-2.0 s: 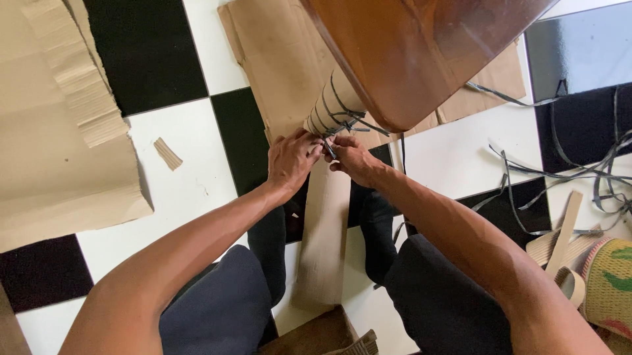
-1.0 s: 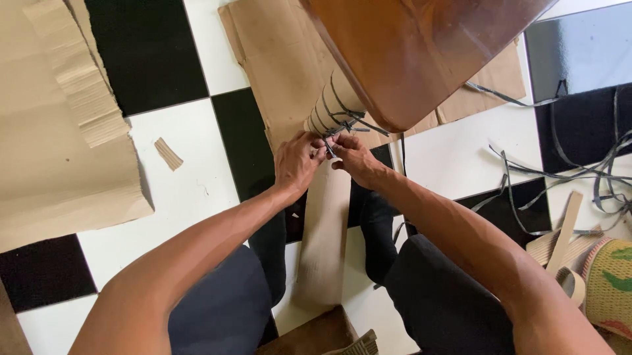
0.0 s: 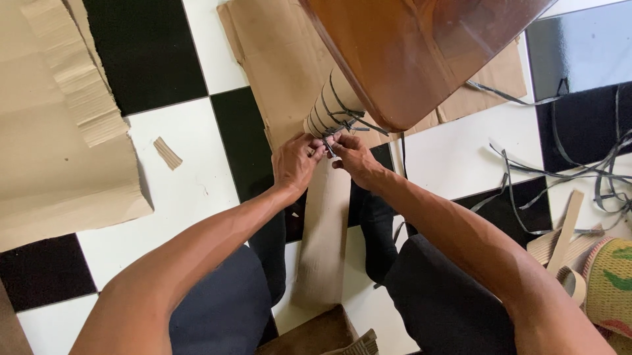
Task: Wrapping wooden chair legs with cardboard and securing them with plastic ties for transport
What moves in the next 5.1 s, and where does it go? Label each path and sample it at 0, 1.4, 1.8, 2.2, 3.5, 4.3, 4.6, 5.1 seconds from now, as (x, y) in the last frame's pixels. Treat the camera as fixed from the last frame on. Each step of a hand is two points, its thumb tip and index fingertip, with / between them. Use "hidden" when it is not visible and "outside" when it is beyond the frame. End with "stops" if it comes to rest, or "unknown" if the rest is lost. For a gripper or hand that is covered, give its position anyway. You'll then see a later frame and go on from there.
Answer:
short black plastic tie: (327, 146) (327, 144) (327, 143) (328, 142) (329, 142) (342, 109) stops
left hand: (323, 149)/(318, 148) (317, 143)/(309, 140) (319, 146)/(320, 140) (321, 144)/(320, 140) (317, 139)/(310, 139) (234, 195)/(232, 183) (221, 194)/(219, 181) (199, 235)/(203, 216)
right hand: (328, 141)/(327, 143) (328, 139)/(333, 134) (330, 140)/(335, 134) (331, 140)/(335, 134) (346, 135)/(349, 134) (375, 203)/(376, 196) (403, 224)/(404, 217) (462, 215)/(460, 214)

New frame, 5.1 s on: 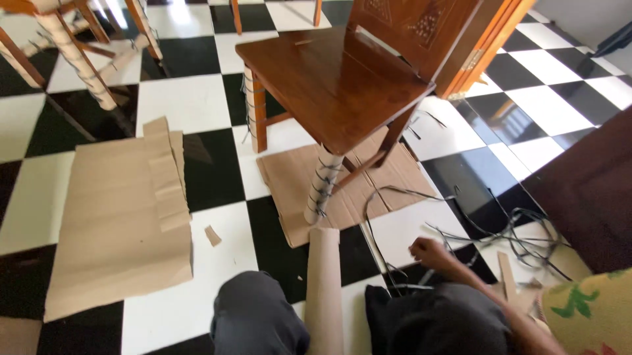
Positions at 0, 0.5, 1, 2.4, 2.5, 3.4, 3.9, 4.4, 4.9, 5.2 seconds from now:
glossy brown wooden chair: (341, 84) (341, 84) (341, 84) (341, 84) (341, 84) (341, 84) (341, 84) (334, 76) (331, 93) (335, 96)
left hand: (230, 222)/(232, 219) (246, 175)/(245, 169) (283, 203)/(273, 205) (255, 187)/(252, 180) (256, 187)/(252, 180) (294, 161)/(284, 147) (343, 132)/(306, 111) (329, 126)/(298, 106) (316, 134)/(292, 113) (294, 144)/(279, 117)
right hand: (409, 250)/(410, 252) (387, 157)/(388, 156) (395, 178)/(394, 179) (381, 178)/(380, 181) (381, 178)/(380, 181) (380, 173)/(379, 172) (409, 104)/(417, 105) unknown

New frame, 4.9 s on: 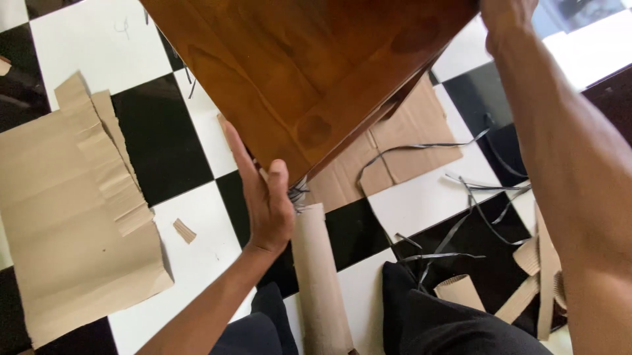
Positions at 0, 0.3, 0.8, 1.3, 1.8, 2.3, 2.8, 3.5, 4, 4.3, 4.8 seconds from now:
glossy brown wooden chair: (301, 59) (307, 70) (287, 127) (290, 126) (275, 136) (267, 138) (264, 176) (255, 199) (223, 195) (221, 202) (221, 211)
left hand: (275, 165)/(225, 128) (242, 180)/(206, 136) (133, 169)/(101, 139) (282, 169)/(243, 123) (215, 126)/(174, 73) (171, 118)/(143, 107) (169, 140)/(130, 96) (202, 206)/(192, 184) (206, 206)/(198, 186) stops
right hand: outside (496, 8)/outside (471, 86)/(495, 83) (465, 86)/(487, 54) (407, 92)/(436, 56) (359, 115)/(391, 85) (355, 117)/(388, 89) (354, 126)/(386, 96) (353, 136)/(387, 101) stops

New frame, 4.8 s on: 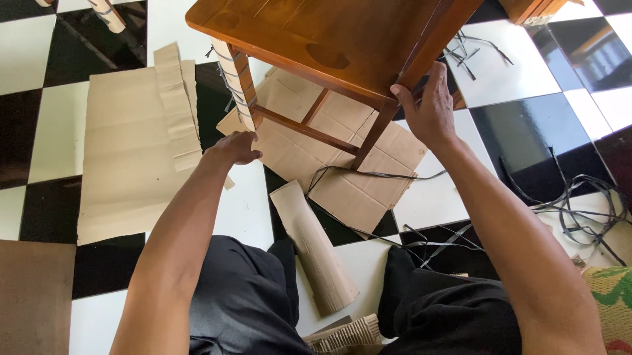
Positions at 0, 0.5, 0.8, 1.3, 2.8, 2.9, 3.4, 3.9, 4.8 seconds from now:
glossy brown wooden chair: (334, 51) (334, 48) (326, 41) (280, 28) (384, 22) stops
curved corrugated cardboard piece: (313, 248) (313, 248) (313, 248) (313, 239) (388, 138) (396, 129) (384, 124) (385, 115) (379, 134)
left hand: (258, 155)/(254, 141) (258, 154)/(254, 141) (258, 149)/(253, 138) (297, 205)/(283, 183) (394, 121)/(396, 116) (391, 119)/(395, 110) (355, 102)/(353, 93) (361, 97)/(362, 88) (356, 119)/(355, 118)
right hand: (394, 85)/(424, 61) (391, 84)/(421, 69) (391, 83)/(420, 73) (393, 78)/(424, 63) (389, 135)/(400, 123) (395, 126)/(402, 119) (392, 118)/(392, 117) (394, 115)/(396, 104) (394, 128)/(392, 134)

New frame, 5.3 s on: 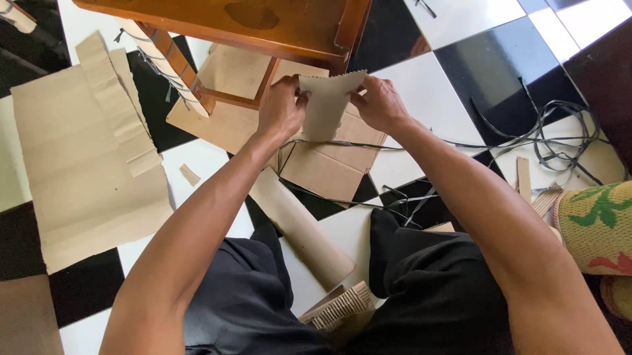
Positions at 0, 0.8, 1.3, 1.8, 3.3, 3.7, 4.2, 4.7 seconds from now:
curved corrugated cardboard piece: (326, 105) (331, 101) (337, 99) (341, 99) (325, 103) (327, 106) (312, 92) (294, 93)
left hand: (306, 93)/(301, 93) (316, 95)/(305, 64) (326, 93)/(307, 64) (324, 85)/(319, 78) (315, 115)/(322, 88) (308, 136)/(314, 119) (304, 127)/(290, 90) (324, 120)/(304, 83)
right hand: (351, 95)/(349, 89) (349, 93)/(359, 80) (349, 86)/(359, 74) (364, 81)/(368, 69) (317, 90)/(341, 67) (327, 90)/(343, 64) (314, 92)/(334, 71) (300, 95)/(325, 74)

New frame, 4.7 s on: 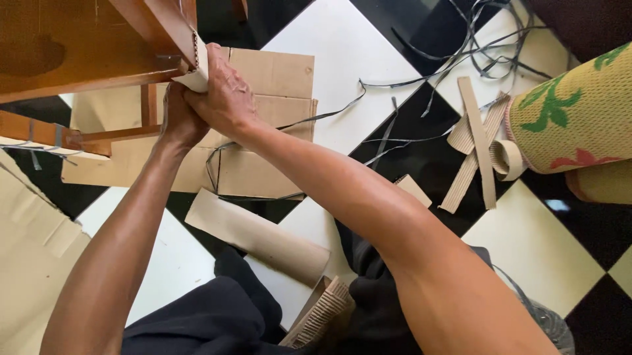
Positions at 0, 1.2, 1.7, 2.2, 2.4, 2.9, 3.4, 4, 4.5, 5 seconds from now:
curved corrugated cardboard piece: (196, 75) (235, 83) stops
bunch of cut black plastic ties: hidden hidden hidden (216, 2) (216, 2) (226, 8) (237, 30) (252, 45) (306, 101) (308, 148)
left hand: (231, 105)/(186, 68) (325, 109)/(307, 114) (314, 115)/(259, 123) (313, 120)/(264, 135) (315, 120)/(266, 135) (305, 122)/(255, 135) (305, 121)/(256, 135) (305, 127)/(246, 133) (324, 167)/(274, 151) (334, 173)/(287, 174)
right hand: (182, 90)/(200, 51) (357, 75)/(363, 57) (253, 7)/outside outside (156, 22)/outside outside (227, 26)/(225, 21) (249, 35)/(250, 31) (302, 112)/(301, 107) (246, 75)/(248, 64)

